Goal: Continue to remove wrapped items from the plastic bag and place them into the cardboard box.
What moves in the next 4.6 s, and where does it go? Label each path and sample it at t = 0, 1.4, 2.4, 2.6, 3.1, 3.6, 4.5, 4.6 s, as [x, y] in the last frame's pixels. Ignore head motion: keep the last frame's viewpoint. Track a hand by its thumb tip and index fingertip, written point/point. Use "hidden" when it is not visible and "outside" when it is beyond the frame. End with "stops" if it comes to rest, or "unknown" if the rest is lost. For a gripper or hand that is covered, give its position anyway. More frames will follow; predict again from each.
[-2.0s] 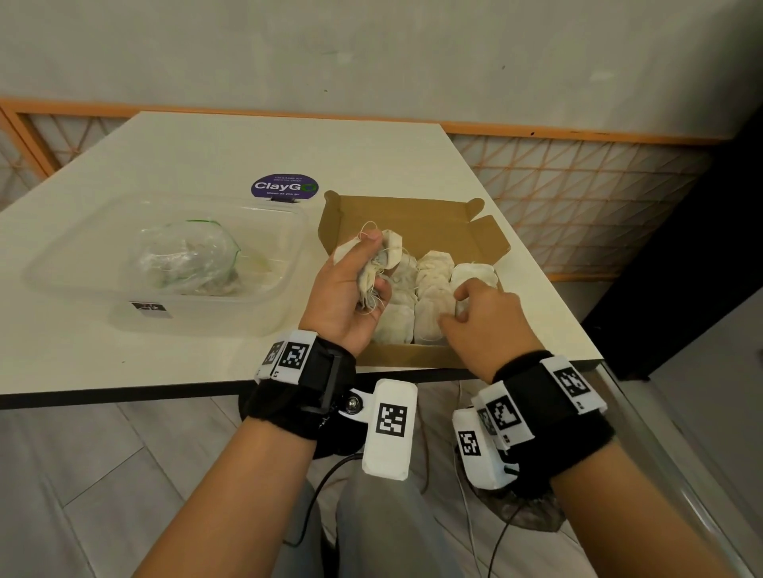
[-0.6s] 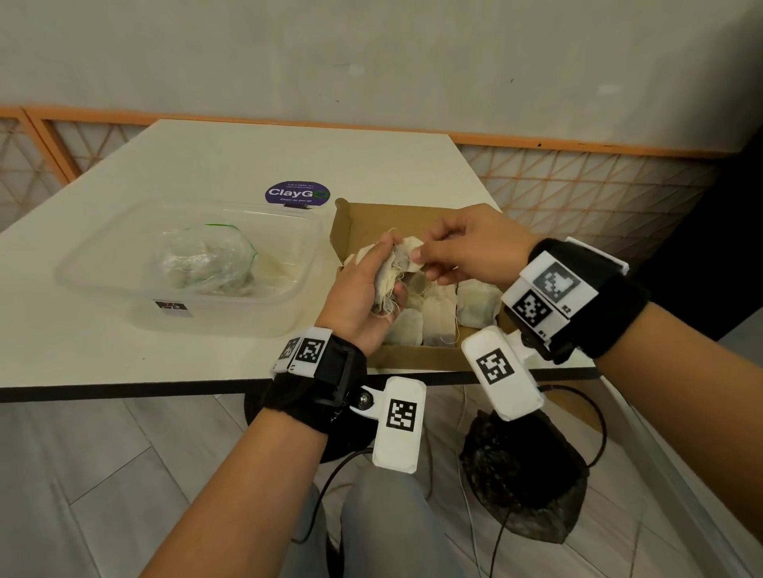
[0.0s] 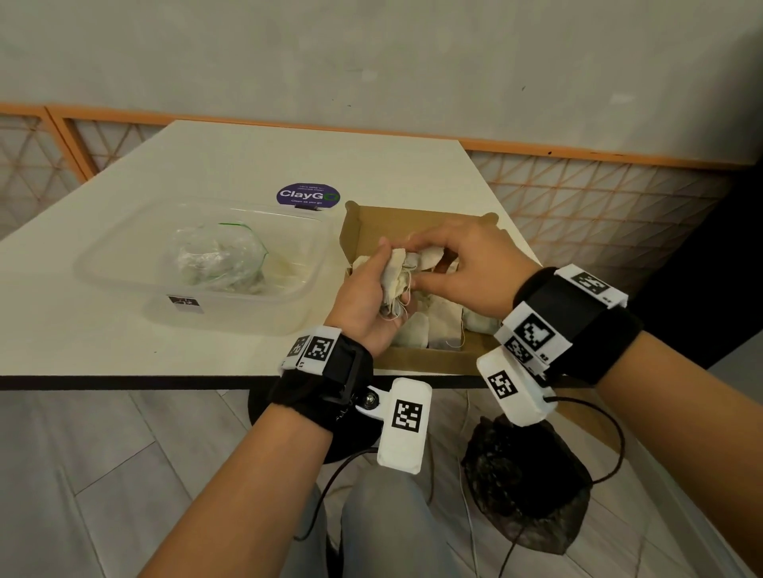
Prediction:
bunch of white tea bags: [397, 274] [401, 265] [382, 274] [410, 281] [426, 302] [422, 299] [420, 280] [409, 277]
white tea bag: hidden [449, 260] [452, 257] [451, 268] [464, 244] [457, 269] [467, 294] [468, 302]
left hand: [387, 239]/[413, 250] [408, 241]/[410, 250] [381, 234]/[383, 238] [425, 248]/[423, 244] [451, 269]/[443, 273] [434, 272]/[434, 278] [434, 261]/[433, 265] [419, 253]/[418, 257]
right hand: [411, 272]/[400, 248] [466, 257]/[449, 248] [461, 247]/[455, 252] [456, 259]/[446, 260] [479, 229]/[468, 229] [467, 268]/[461, 275] [458, 290]/[463, 284] [461, 297]/[466, 294]

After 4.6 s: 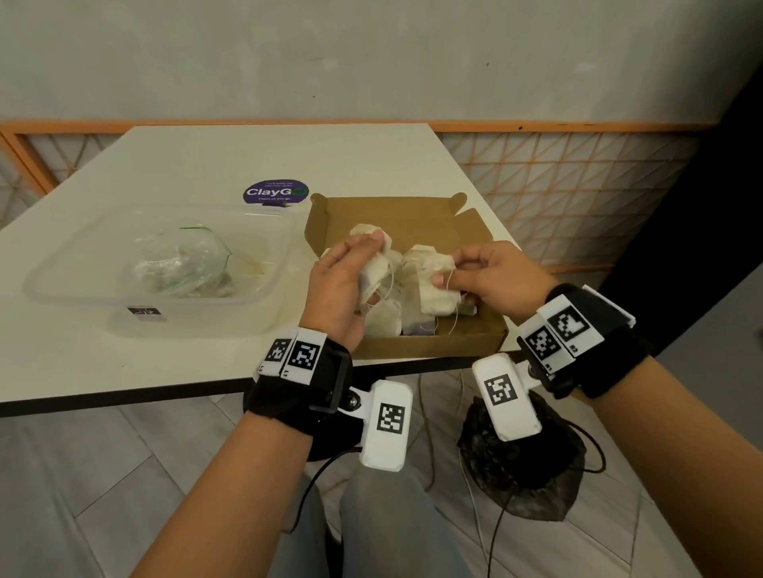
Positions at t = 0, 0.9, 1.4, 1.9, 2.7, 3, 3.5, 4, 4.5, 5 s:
bunch of white tea bags: [374, 265] [367, 261] [365, 261] [364, 260] [364, 263] [362, 263] [358, 267] [350, 261] [350, 268] [364, 263]
white tea bag: [436, 285] [421, 314] [421, 315] [425, 310] [417, 309] [423, 309] [414, 318] [413, 316] stops
left hand: [382, 239]/[381, 243] [370, 235]/[370, 238] [365, 234]/[371, 240] [363, 232]/[370, 244] [361, 233]/[367, 241] [359, 233]/[367, 243] [352, 231]/[366, 242] [340, 233]/[367, 227] [346, 234]/[364, 227] [357, 228]/[373, 229]
right hand: [429, 281]/[433, 277] [424, 303]/[427, 278] [448, 298]/[432, 272] [410, 306]/[423, 284] [418, 302]/[424, 294] [436, 312]/[416, 284] [426, 317]/[407, 325] [399, 331]/[398, 312] [412, 301]/[424, 281] [362, 291]/[374, 274]

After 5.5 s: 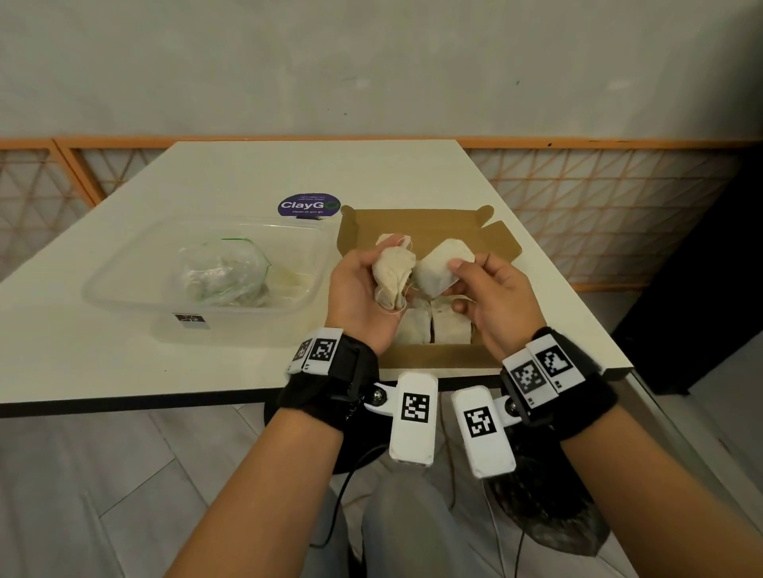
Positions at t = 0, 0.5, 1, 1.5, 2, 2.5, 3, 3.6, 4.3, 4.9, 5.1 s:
bunch of white tea bags: [393, 272] [409, 263] [405, 259] [419, 285] [419, 303] [426, 304] [448, 272] [433, 257] [424, 251] stops
white tea bag: [442, 266] [449, 269] [432, 277] [430, 280] [441, 271] [464, 259] [450, 319] [446, 325] [453, 324] [446, 323] [445, 324]
left hand: [388, 256]/[407, 239] [413, 263]/[413, 237] [419, 251]/[420, 255] [422, 249]/[426, 259] [429, 261]/[438, 260] [432, 258]/[446, 262] [443, 271]/[453, 276] [428, 261]/[436, 263] [419, 255]/[424, 257] stops
right hand: [451, 261]/[461, 271] [447, 269]/[456, 247] [429, 273]/[434, 271] [427, 278]/[431, 279] [446, 266]/[451, 264] [479, 248]/[482, 247] [463, 254]/[468, 254] [442, 347]/[438, 310] [456, 312]/[456, 314] [451, 326]/[439, 328] [446, 243]/[446, 252]

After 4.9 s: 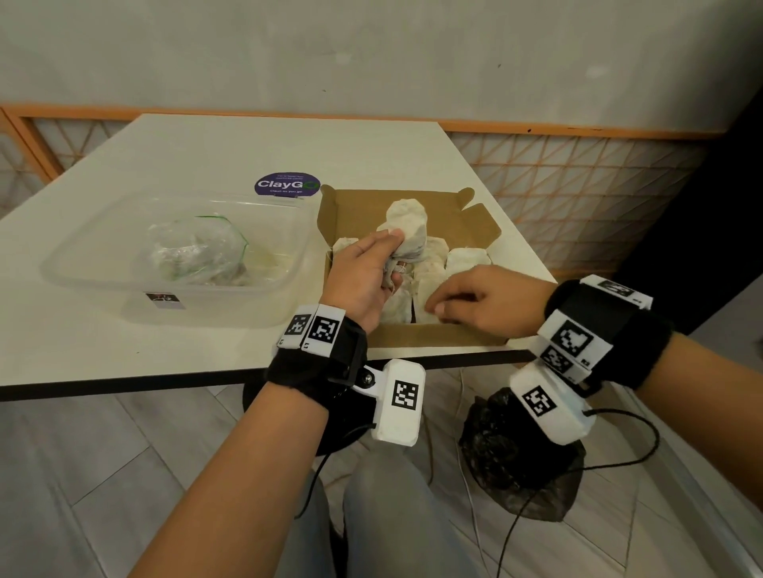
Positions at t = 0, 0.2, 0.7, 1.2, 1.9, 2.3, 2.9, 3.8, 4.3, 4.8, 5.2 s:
bunch of white tea bags: [405, 230] [411, 227] [370, 251] [309, 178] [377, 214] [357, 215] [349, 211] [374, 231] [338, 218] [350, 250] [316, 248]
white tea bag: hidden hidden [437, 258] [456, 248] hidden hidden hidden hidden hidden hidden hidden
white tea bag: hidden hidden hidden hidden hidden hidden hidden [391, 224] [406, 240] [389, 233] [381, 235]
left hand: [401, 235]/[405, 237] [405, 234]/[410, 236] [367, 217]/[383, 221] [309, 140]/[323, 138] [384, 218]/[380, 237] [361, 217]/[366, 228] [353, 214]/[360, 220] [395, 230]/[399, 239] [364, 215]/[367, 214] [397, 240]/[387, 254] [347, 229]/[355, 235]
right hand: [432, 305]/[421, 307] [428, 221]/[428, 231] [449, 261]/[451, 261] [470, 247]/[471, 248] [400, 223]/[398, 225] [365, 273]/[373, 272] [366, 268]/[365, 250] [393, 223]/[391, 234] [408, 235]/[407, 242] [391, 232]/[381, 231] [368, 222]/[368, 221]

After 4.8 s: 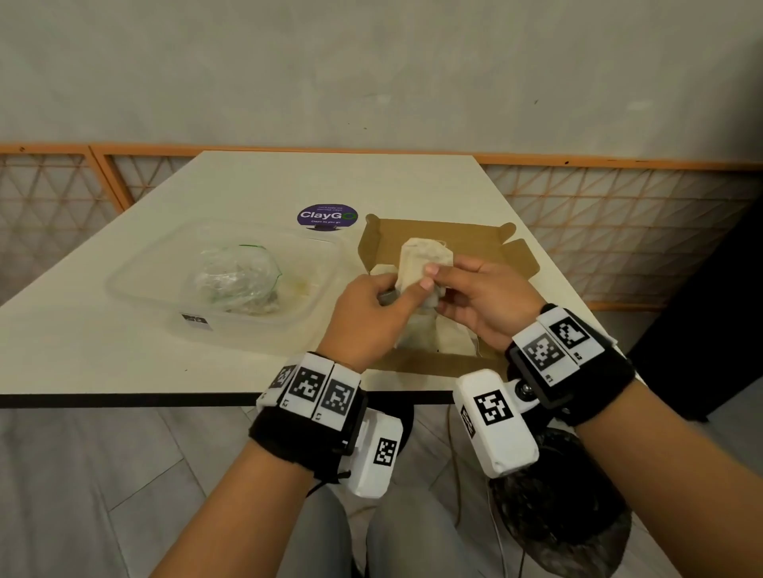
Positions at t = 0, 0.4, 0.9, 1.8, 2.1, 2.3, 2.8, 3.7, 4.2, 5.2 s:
bunch of white tea bags: [385, 284] [353, 282] [339, 301] [359, 288] [360, 293] [358, 276] [407, 273] [409, 265] [412, 268] [379, 259]
white tea bag: [423, 268] [415, 270] [383, 323] [372, 326] [375, 330] [376, 332] hidden hidden hidden hidden
white tea bag: hidden hidden hidden hidden hidden hidden hidden [452, 272] [435, 289] [469, 279]
left hand: [431, 275]/[420, 288] [384, 264]/[390, 270] [335, 263]/[347, 252] [357, 256]/[372, 250] [357, 258]/[371, 252] [357, 248]/[376, 245] [396, 273]/[414, 248] [410, 270]/[409, 269] [411, 270]/[413, 266] [380, 252]/[381, 257]
right hand: [425, 268]/[415, 266] [404, 258]/[403, 256] [367, 320]/[373, 311] [383, 336]/[364, 336] [360, 338]/[364, 350] [377, 278]/[374, 284] [410, 288]/[412, 282] [451, 278]/[457, 277] [428, 298]/[438, 292] [479, 274]/[489, 271]

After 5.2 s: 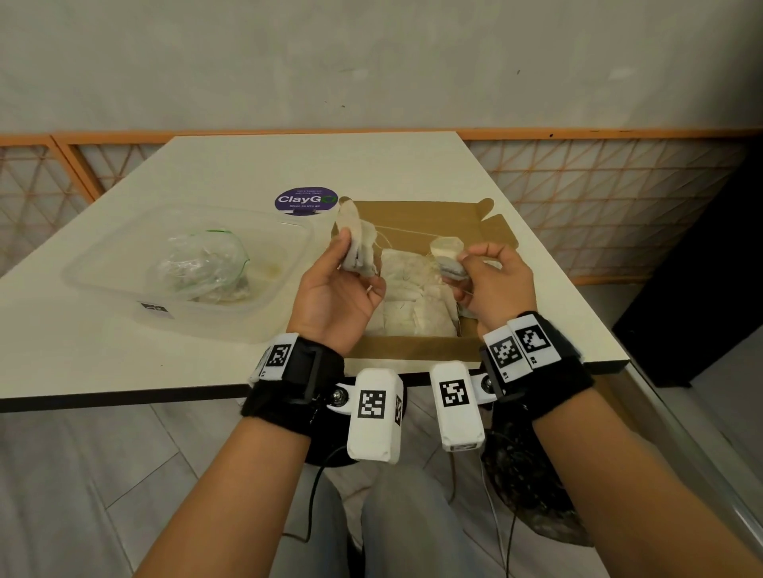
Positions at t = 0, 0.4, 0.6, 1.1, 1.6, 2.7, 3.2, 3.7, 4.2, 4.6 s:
bunch of white tea bags: [354, 241] [397, 249] [418, 265] [416, 268] [391, 249] [388, 249] [397, 248] [403, 247] [409, 250] [421, 293]
white tea bag: [449, 257] [434, 252] [439, 261] [436, 263] [428, 302] hidden [435, 321] stops
left hand: [354, 233]/[356, 238] [391, 246]/[389, 248] [412, 259]/[412, 258] [409, 258]/[412, 260] [385, 243]/[386, 245] [384, 243]/[382, 246] [389, 239]/[394, 240] [397, 253]/[398, 251] [405, 252]/[411, 254] [361, 260]/[366, 249]
right hand: [460, 251]/[469, 248] [448, 252]/[452, 242] [441, 257]/[446, 250] [429, 267]/[425, 260] [436, 313]/[446, 318] [430, 333]/[422, 337] [396, 249]/[407, 255] [438, 227]/[438, 232] [416, 241]/[418, 236] [416, 285]/[421, 280]

